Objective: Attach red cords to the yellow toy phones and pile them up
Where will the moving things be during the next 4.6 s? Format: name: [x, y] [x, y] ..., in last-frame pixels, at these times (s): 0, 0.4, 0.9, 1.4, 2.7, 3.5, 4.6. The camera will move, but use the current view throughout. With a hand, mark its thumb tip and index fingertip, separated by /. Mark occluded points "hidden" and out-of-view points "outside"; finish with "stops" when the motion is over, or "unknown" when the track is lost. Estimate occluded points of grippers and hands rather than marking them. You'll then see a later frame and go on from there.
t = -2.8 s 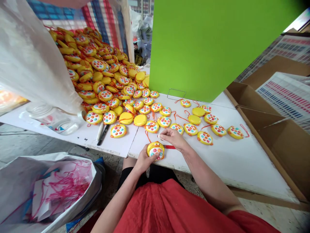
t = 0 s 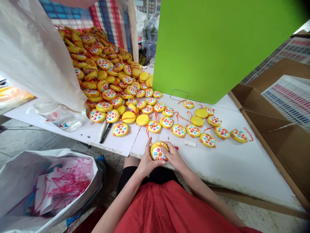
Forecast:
small white eraser block: [191, 144] [191, 144] [190, 145] [154, 150] [162, 139] [153, 146] [157, 142]
left hand: [165, 161]/[151, 138] [160, 152]/[154, 142] [162, 154]/[155, 144] [164, 155]/[159, 149] stops
right hand: [161, 147]/[160, 144] [169, 146]/[162, 143] [190, 146]/[189, 143] [158, 150]/[156, 149] [161, 139]/[163, 139] [157, 145]/[156, 146] [157, 142]/[159, 144]

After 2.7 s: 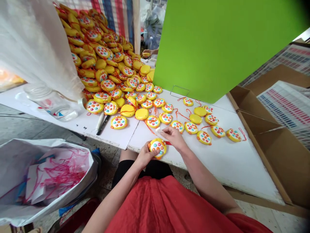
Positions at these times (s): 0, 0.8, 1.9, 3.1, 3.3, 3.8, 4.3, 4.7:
yellow toy phone with red cord: [157, 148] [157, 150] [158, 149] [157, 141] [158, 141] [178, 125] [204, 120] [204, 120]
yellow toy phone with red cord: [153, 122] [153, 122] [153, 122] [153, 122] [153, 122] [153, 122] [154, 121] [157, 132]
small white eraser block: [161, 133] [152, 140] [155, 137] [190, 138] stops
left hand: [161, 150]/[156, 142] [163, 150]/[157, 145] [162, 152]/[156, 143] [157, 143]/[154, 136] [161, 144]/[154, 134] [153, 137]/[150, 129] [156, 129]/[155, 122] [155, 136]/[148, 126]
right hand: [159, 134]/[161, 134] [155, 140]/[154, 140] [155, 137]/[157, 138] [161, 143]/[160, 133] [163, 143]/[161, 135] [184, 126]/[182, 124] [164, 131]/[163, 127] [162, 131]/[160, 125]

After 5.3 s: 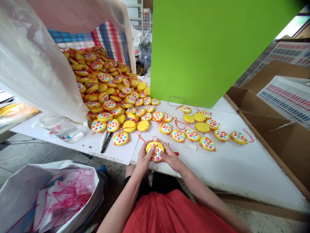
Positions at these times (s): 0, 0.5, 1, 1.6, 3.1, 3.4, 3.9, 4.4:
yellow toy phone with red cord: [155, 151] [158, 150] [157, 151] [164, 154] [195, 108] stops
yellow toy phone with red cord: [166, 128] [166, 128] [166, 128] [166, 128] [152, 144] [152, 148] stops
left hand: [155, 148]/[153, 142] [162, 156]/[154, 138] [153, 149]/[153, 140] [168, 165]/[161, 143] [148, 144]/[146, 138] [148, 146]/[148, 141] [154, 149]/[147, 137] [157, 153]/[149, 138]
right hand: [160, 151]/[157, 139] [165, 146]/[160, 139] [156, 160]/[160, 138] [164, 146]/[160, 151] [156, 145]/[154, 137] [155, 145]/[154, 142] [156, 146]/[155, 138] [156, 146]/[155, 138]

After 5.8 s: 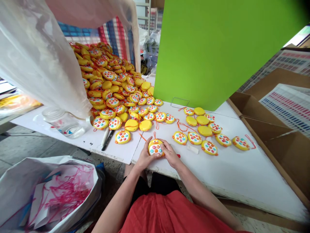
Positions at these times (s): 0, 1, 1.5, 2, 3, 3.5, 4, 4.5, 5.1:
yellow toy phone with red cord: [156, 148] [183, 122] stops
yellow toy phone with red cord: [170, 119] [170, 119] [165, 124] [160, 146] [160, 150] [161, 152] [162, 157] stops
small white eraser block: [193, 150] [193, 150] [193, 150] [193, 150] [193, 150] [193, 150] [195, 148] [184, 149] [170, 145]
left hand: [159, 154]/[152, 137] [145, 167]/[149, 165] [144, 164]/[147, 160] [159, 149]/[158, 142] [159, 151]/[156, 140] [164, 158]/[154, 139] [165, 159]/[158, 148] [166, 162]/[161, 152] [165, 162]/[161, 153]
right hand: [161, 144]/[158, 140] [180, 138]/[178, 132] [162, 128]/[165, 119] [166, 144]/[163, 144] [164, 150]/[162, 142] [163, 151]/[162, 144] [192, 147]/[190, 144] [182, 151]/[181, 146] [169, 150]/[164, 147]

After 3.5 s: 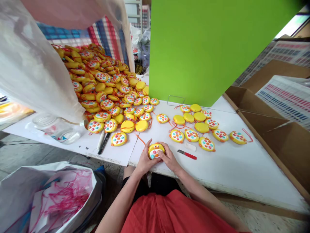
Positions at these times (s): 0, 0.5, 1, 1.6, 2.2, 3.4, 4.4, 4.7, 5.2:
yellow toy phone with red cord: [156, 152] [158, 157] [158, 159] [158, 159] [157, 159] [154, 158] [151, 156] [150, 156] [181, 124]
small white eraser block: [190, 147] [191, 145] [180, 148] [165, 145] [168, 145] [161, 147] [174, 150] stops
left hand: [161, 158]/[151, 139] [161, 159]/[155, 148] [162, 162]/[158, 152] [162, 162]/[158, 153] [162, 161]/[157, 152] [159, 159]/[155, 152] [154, 159]/[149, 147] [157, 162]/[147, 145] [130, 143]/[121, 135]
right hand: [159, 151]/[158, 144] [189, 145]/[186, 142] [178, 150]/[178, 145] [165, 150]/[159, 147] [166, 150]/[161, 148] [162, 150]/[157, 148] [156, 154]/[155, 145] [155, 153]/[154, 147] [178, 134]/[176, 131]

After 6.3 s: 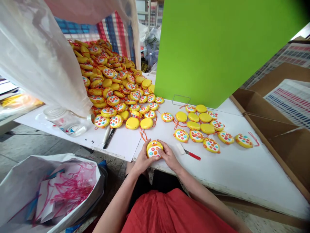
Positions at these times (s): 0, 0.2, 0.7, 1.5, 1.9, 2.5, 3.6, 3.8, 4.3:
yellow toy phone with red cord: [155, 150] [153, 150] [154, 150] [181, 128] [180, 123] stops
yellow toy phone with red cord: [146, 123] [146, 123] [146, 123] [146, 123] [145, 124] [150, 148] [162, 155] [165, 158] [165, 157]
left hand: [157, 156]/[150, 140] [155, 152]/[150, 140] [158, 159]/[150, 142] [146, 144]/[144, 140] [146, 144]/[143, 139] [147, 143]/[146, 141] [165, 161]/[160, 145] [170, 169]/[162, 147] [169, 169]/[162, 147]
right hand: [159, 149]/[157, 140] [157, 154]/[157, 140] [161, 151]/[156, 145] [181, 131]/[167, 129] [147, 124]/[149, 119] [154, 152]/[156, 143] [191, 154]/[189, 151] [192, 157]/[191, 153] [189, 157]/[187, 156]

